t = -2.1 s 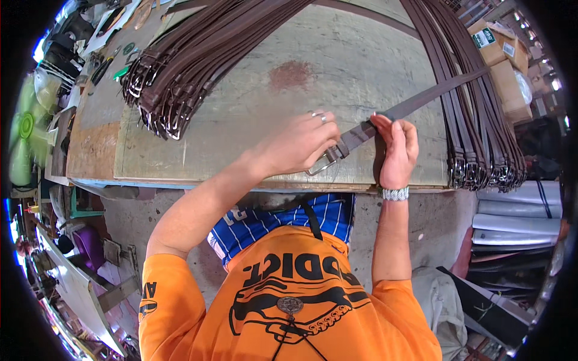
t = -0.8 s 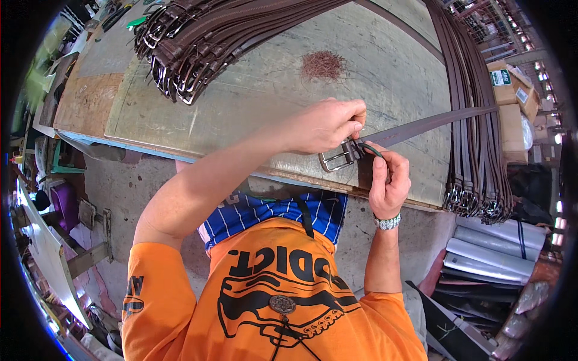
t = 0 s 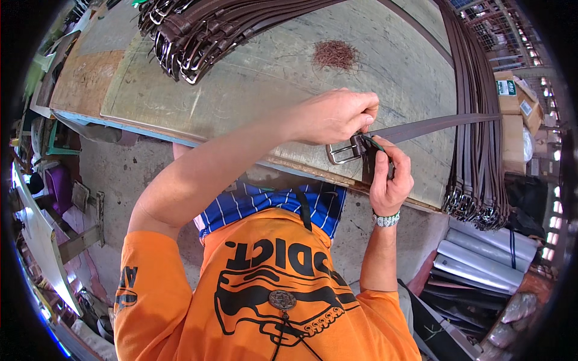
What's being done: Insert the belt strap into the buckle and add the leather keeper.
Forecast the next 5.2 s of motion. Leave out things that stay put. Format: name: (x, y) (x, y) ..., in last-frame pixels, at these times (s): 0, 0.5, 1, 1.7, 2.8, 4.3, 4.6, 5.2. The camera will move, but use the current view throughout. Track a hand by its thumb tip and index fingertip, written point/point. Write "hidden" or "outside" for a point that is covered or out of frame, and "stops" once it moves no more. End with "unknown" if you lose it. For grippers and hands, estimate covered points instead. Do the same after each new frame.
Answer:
brown leather belt with metal buckle: (415, 129) (414, 129) (415, 128) (416, 125) (433, 123) (419, 129) stops
small green thread snips: (375, 144) (375, 145) (379, 143) (408, 110) (407, 110) (382, 159) (379, 159) (377, 159)
left hand: (369, 120)/(364, 118) (371, 120)/(365, 118) (371, 117)/(364, 116) (320, 33)/(315, 32) (371, 154)/(370, 148) (387, 142)/(378, 141) (387, 140)/(379, 139) (389, 138)/(379, 138)
right hand: (381, 153)/(383, 146) (380, 152)/(381, 146) (386, 152)/(387, 146) (418, 123)/(413, 120) (417, 122)/(411, 120) (390, 171)/(392, 164) (386, 169)/(390, 164) (382, 168)/(385, 164)

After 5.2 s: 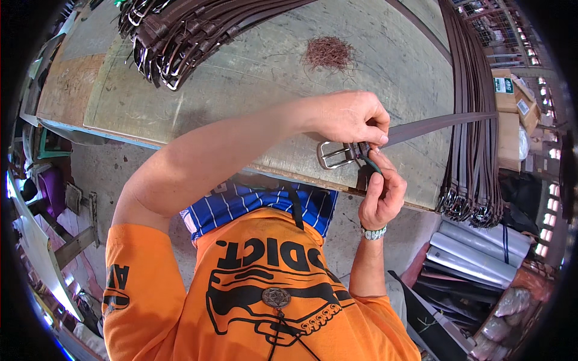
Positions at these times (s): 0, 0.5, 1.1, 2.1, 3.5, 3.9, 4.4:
brown leather belt with metal buckle: (413, 129) (413, 130) (412, 127) (416, 126) (450, 128) (430, 127) (421, 125)
small green thread snips: (371, 163) (370, 164) (369, 163) (443, 158) (445, 127) (467, 124) (472, 138)
left hand: (384, 143)/(374, 141) (383, 144)/(372, 143) (385, 138)/(374, 140) (333, 64)/(329, 59) (354, 136)/(364, 120) (343, 151)/(348, 122) (351, 145)/(347, 111)
right hand: (376, 173)/(380, 168) (377, 174)/(379, 168) (376, 172)/(378, 165) (447, 169)/(444, 166) (451, 136)/(446, 131) (469, 127)/(464, 123) (476, 149)/(470, 138)

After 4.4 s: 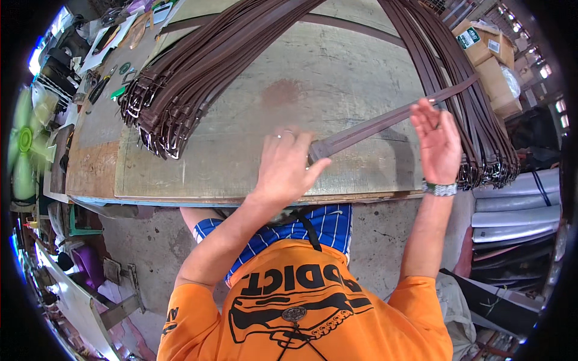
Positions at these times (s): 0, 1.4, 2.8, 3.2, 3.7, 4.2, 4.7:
small green thread snips: (435, 105) (348, 133) (341, 148) (340, 149) (335, 150) stops
left hand: (326, 163)/(313, 136) (313, 143)/(311, 142) (310, 145)/(306, 144) (310, 150)/(306, 148) (314, 144)/(308, 143) stops
right hand: (445, 112)/(434, 106) (356, 141)/(354, 137) (353, 153)/(353, 149) (353, 155)/(353, 150) (345, 155)/(343, 149) stops

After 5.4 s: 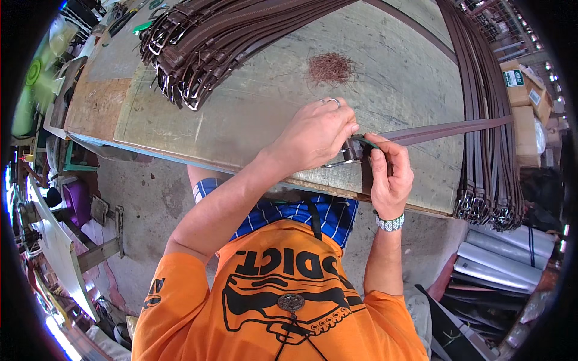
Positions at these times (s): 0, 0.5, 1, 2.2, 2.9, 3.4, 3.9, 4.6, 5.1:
small green thread snips: (367, 143) (370, 141) (446, 149) (445, 155) (444, 154) (444, 154) (438, 162) (386, 161) (385, 160)
left hand: (355, 128)/(346, 125) (353, 120)/(345, 121) (324, 62)/(313, 50) (363, 128)/(371, 115) (373, 157)/(370, 152) (363, 157)/(373, 157) (377, 149)/(372, 146) (381, 146)/(372, 143) (383, 147)/(374, 143)
right hand: (376, 151)/(376, 142) (381, 150)/(381, 142) (450, 163)/(448, 160) (448, 165)/(447, 161) (448, 166)/(447, 162) (449, 166)/(447, 162) (444, 174)/(444, 170) (395, 172)/(396, 166) (393, 171)/(394, 165)

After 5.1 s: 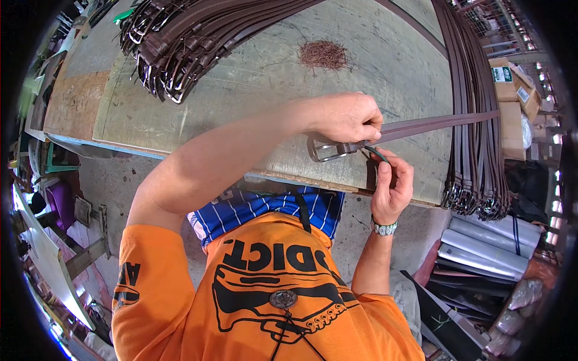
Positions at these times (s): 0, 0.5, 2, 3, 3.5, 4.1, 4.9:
small green thread snips: (376, 153) (375, 152) (421, 118) (425, 119) (384, 152) (372, 155) (367, 153)
left hand: (375, 139)/(365, 135) (376, 139)/(365, 136) (343, 81)/(368, 65) (364, 125)/(362, 123) (365, 125)/(364, 121) stops
right hand: (384, 163)/(385, 158) (383, 163)/(384, 157) (428, 127)/(425, 125) (432, 130)/(429, 127) (396, 162)/(397, 155) (380, 164)/(381, 157) (376, 162)/(376, 155)

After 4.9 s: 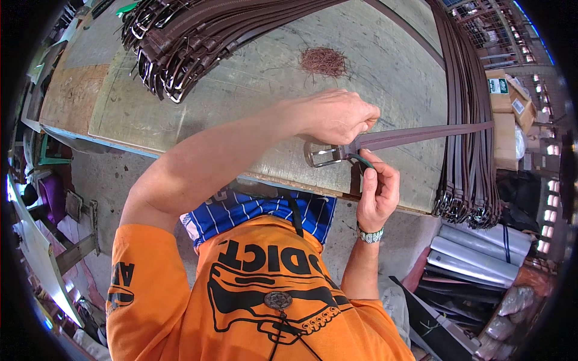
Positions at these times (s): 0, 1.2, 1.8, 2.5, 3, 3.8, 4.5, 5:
small green thread snips: (362, 161) (382, 149) (381, 147) (377, 147) (379, 149) (376, 146) (398, 100) (396, 98)
left hand: (363, 129)/(361, 125) (365, 123)/(360, 120) (353, 135)/(354, 130) (358, 86)/(350, 87) (358, 129)/(352, 122) (356, 122)/(342, 122) (345, 135)/(341, 127) (350, 133)/(338, 131)
right hand: (370, 169)/(371, 163) (391, 160)/(391, 154) (390, 156)/(388, 151) (386, 156)/(384, 151) (389, 157)/(386, 151) (388, 155)/(384, 150) (403, 114)/(397, 110) (402, 112)/(396, 110)

